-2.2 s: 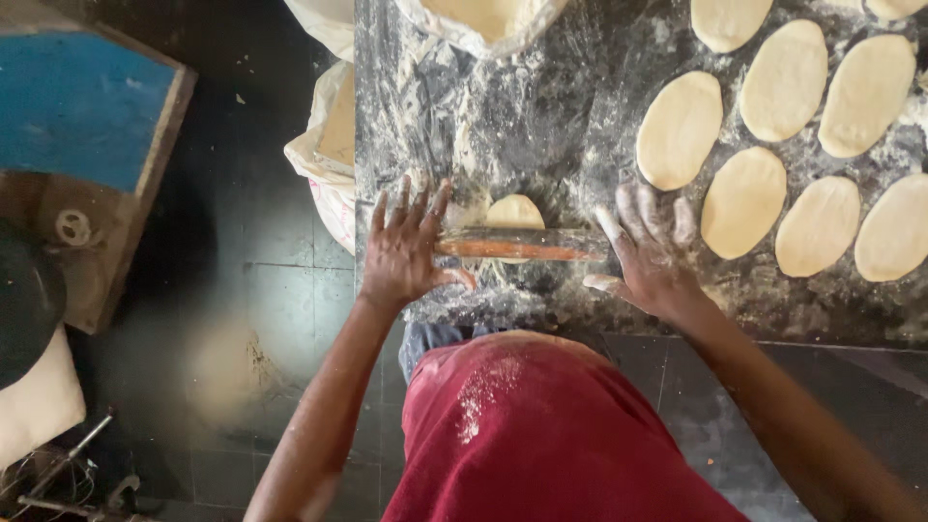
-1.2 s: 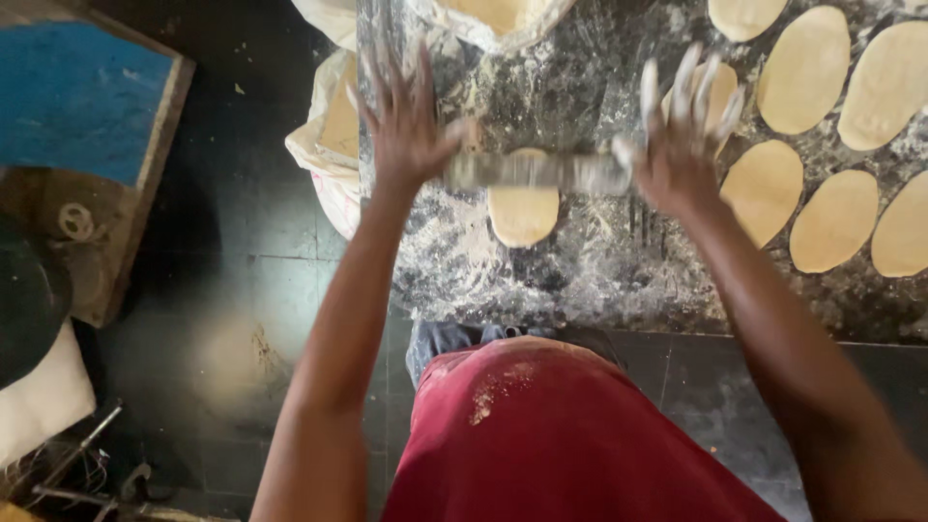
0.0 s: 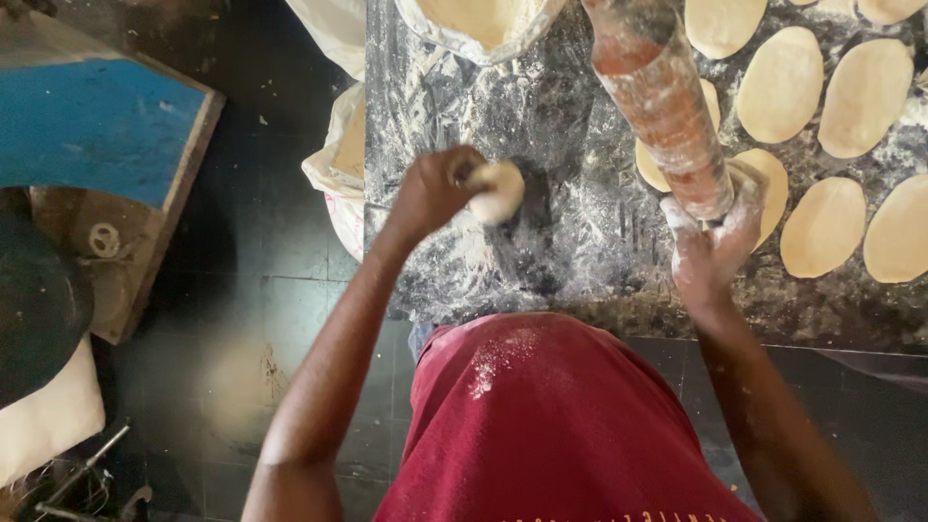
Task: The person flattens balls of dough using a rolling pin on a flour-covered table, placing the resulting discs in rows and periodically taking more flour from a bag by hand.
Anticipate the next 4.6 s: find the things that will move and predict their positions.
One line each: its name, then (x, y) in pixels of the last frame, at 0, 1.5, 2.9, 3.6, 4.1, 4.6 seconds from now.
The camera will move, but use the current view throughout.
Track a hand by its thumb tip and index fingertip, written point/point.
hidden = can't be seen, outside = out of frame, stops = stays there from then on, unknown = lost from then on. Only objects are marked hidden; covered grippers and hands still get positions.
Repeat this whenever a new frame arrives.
wooden rolling pin: (660, 101) (524, 273) (523, 301) (524, 261) (590, 205) (579, 188)
piece of dough: (496, 191) (504, 233) (502, 239) (504, 230) (512, 232) (520, 246)
left hand: (489, 183)/(485, 171) (463, 304)/(418, 235) (469, 327)/(427, 250) (460, 262)/(419, 201) (516, 229)/(496, 161) (527, 236)/(526, 223)
right hand: (667, 204)/(716, 173) (582, 306)/(607, 238) (573, 312)/(606, 247) (568, 280)/(586, 222) (632, 273)/(664, 243) (597, 251)/(610, 207)

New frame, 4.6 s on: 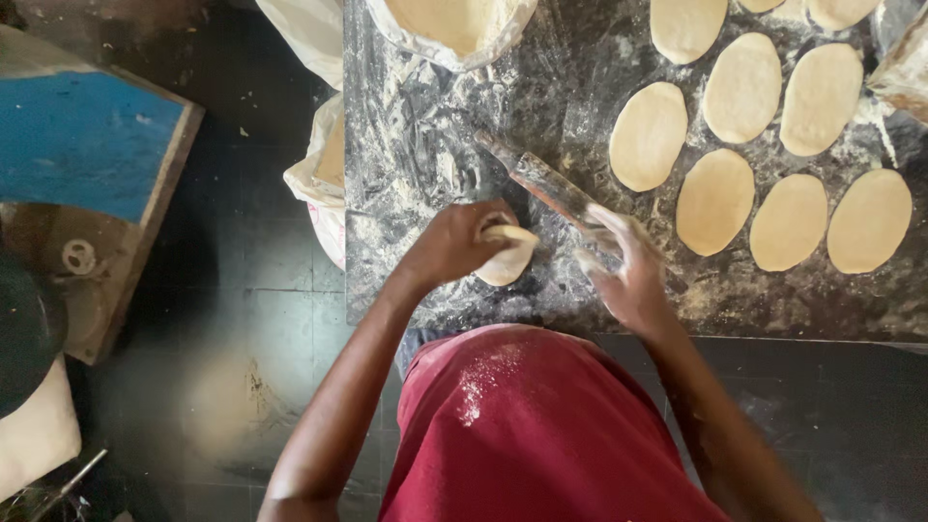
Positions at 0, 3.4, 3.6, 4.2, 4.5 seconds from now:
wooden rolling pin: (563, 196) (588, 215) stops
piece of dough: (506, 252) outside stops
piece of dough: hidden outside outside outside (462, 29)
right hand: (579, 255)/(591, 213) outside outside outside (471, 52)/(447, 16)

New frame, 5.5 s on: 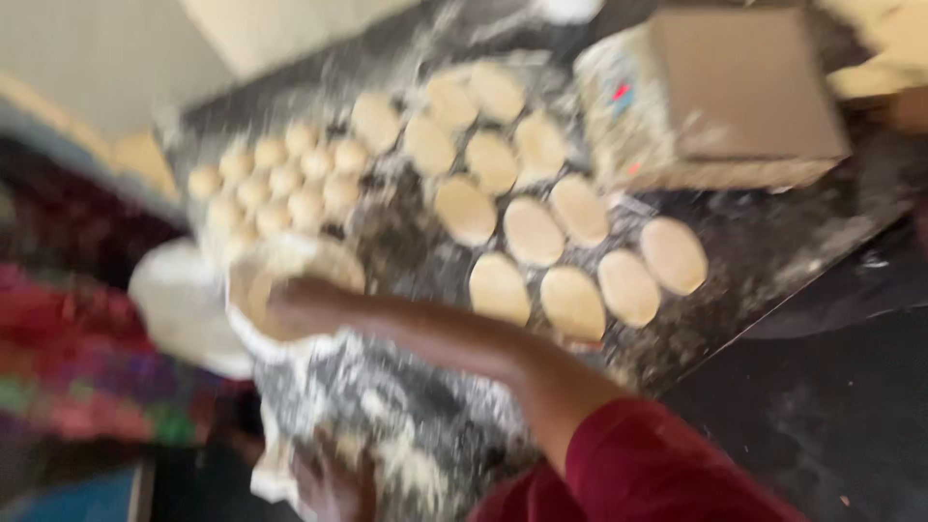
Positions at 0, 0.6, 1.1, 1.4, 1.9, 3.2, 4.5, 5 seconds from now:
wooden rolling pin: (485, 353) (485, 353) (485, 353) (485, 353) (485, 353) (485, 353) (433, 395) (426, 455)
piece of dough: (315, 300) (312, 307) (316, 297) (316, 307) (310, 294) (439, 422) (421, 445) (419, 451)
left hand: (370, 447)/(319, 428) (381, 446)/(326, 435) (379, 447)/(324, 434) (376, 449)/(321, 437) (380, 442)/(323, 434) (436, 440)/(406, 425) (481, 485)/(431, 436) (362, 503)/(326, 480)
right hand: (299, 302)/(301, 302) (324, 311)/(309, 300) (332, 304)/(327, 306) (331, 311)/(324, 309) (328, 305)/(302, 281) (462, 414)/(442, 383) (507, 399)/(486, 359) (489, 418)/(452, 362)

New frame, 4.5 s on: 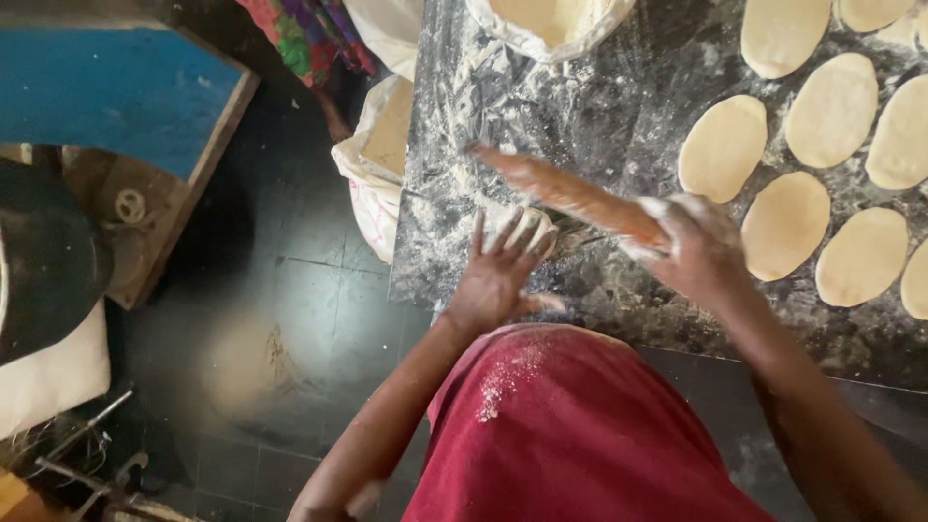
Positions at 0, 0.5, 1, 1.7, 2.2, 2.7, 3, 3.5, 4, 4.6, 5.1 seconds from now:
wooden rolling pin: (577, 199) (538, 244) (536, 235) (534, 267) (644, 107) (772, 78) (732, 86) (538, 222) (537, 228) (537, 258) (531, 163)
piece of dough: (531, 232) (522, 236) (522, 230) (525, 237) (538, 238) (533, 211) (526, 191) (531, 213) (531, 226) (535, 224) (526, 191)
left hand: (556, 303)/(546, 233) (449, 238)/(427, 196) (470, 253)/(431, 191) (484, 286)/(436, 218) (540, 232)/(525, 178) (536, 191)/(536, 177) (534, 209)/(536, 204) (515, 252)/(488, 238) (491, 257)/(452, 190) (498, 299)/(457, 226) (474, 133)/(424, 80)
right hand: (632, 255)/(647, 206) (604, 257)/(610, 182) (607, 228)/(616, 162) (596, 270)/(603, 215) (655, 213)/(688, 177) (714, 216)/(736, 174) (694, 216)/(716, 179) (611, 245)/(617, 198) (611, 247)/(619, 179) (618, 288)/(622, 218) (600, 129)/(621, 73)

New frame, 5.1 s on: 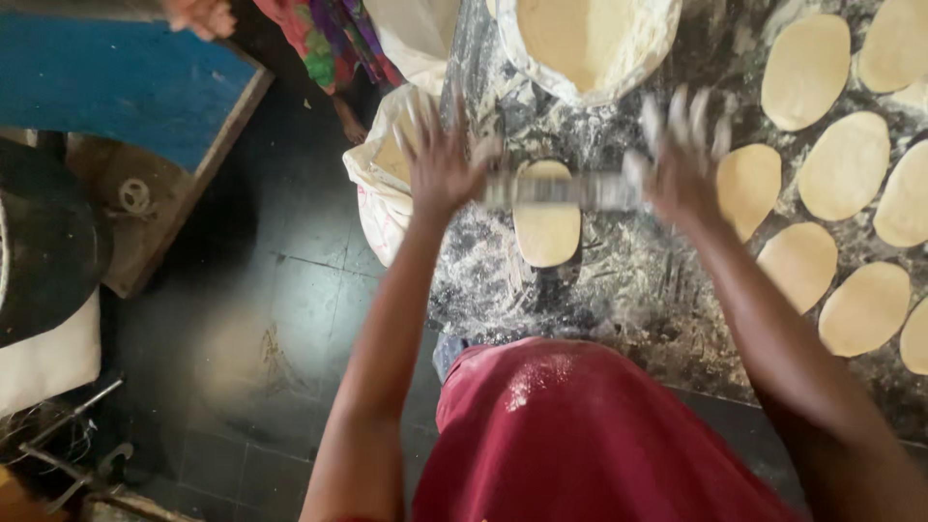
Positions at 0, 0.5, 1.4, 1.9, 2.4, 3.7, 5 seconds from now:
wooden rolling pin: (558, 191) (647, 242) (694, 213) stops
piece of dough: (547, 213) (577, 241) (576, 244) (573, 228) (585, 261) outside outside
left hand: (501, 152)/(456, 95) (566, 247)/(532, 191) (584, 231)/(588, 217) (568, 305)/(562, 285) (557, 277)/(547, 222) (588, 226)/(587, 214) (545, 253)/(513, 202)
right hand: (627, 160)/(654, 106) (643, 275)/(659, 235) (588, 250)/(588, 211) (584, 286)/(574, 261) (590, 257)/(579, 243) (819, 0)/outside outside

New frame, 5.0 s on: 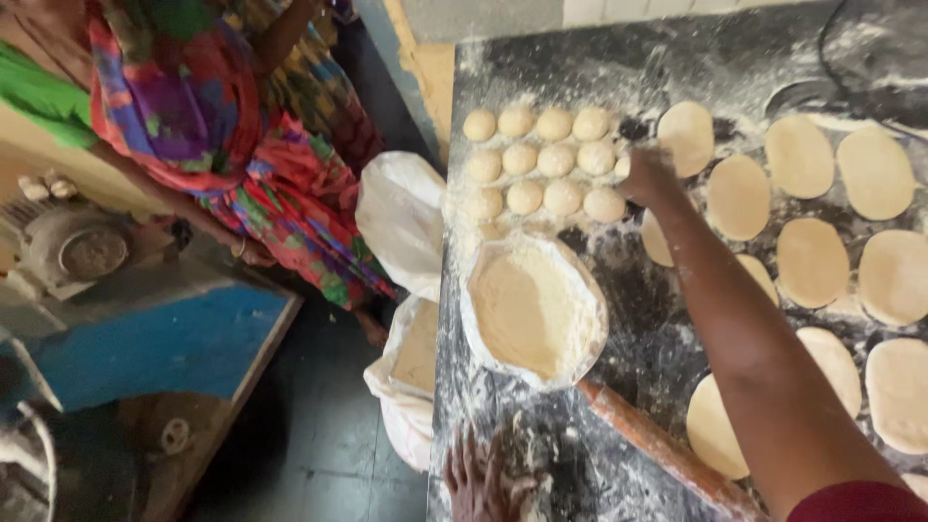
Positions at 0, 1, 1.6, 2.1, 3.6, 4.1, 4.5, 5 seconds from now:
dough ball: (626, 164) (519, 281) (512, 273) (521, 282) (517, 260) (519, 274) (528, 263) (564, 291)
left hand: (530, 479)/(489, 429) (524, 449)/(487, 403) (528, 458)/(489, 413) (534, 461)/(496, 415) (542, 461)/(511, 415) (538, 456)/(504, 408) (535, 455)/(503, 409) (533, 445)/(501, 408)
right hand: (613, 184)/(628, 142) (526, 292)/(508, 247) (526, 280)/(511, 276) (533, 290)/(520, 264) (544, 278)/(523, 245) (535, 281)/(525, 272) (532, 273)/(525, 237) (566, 306)/(555, 261)

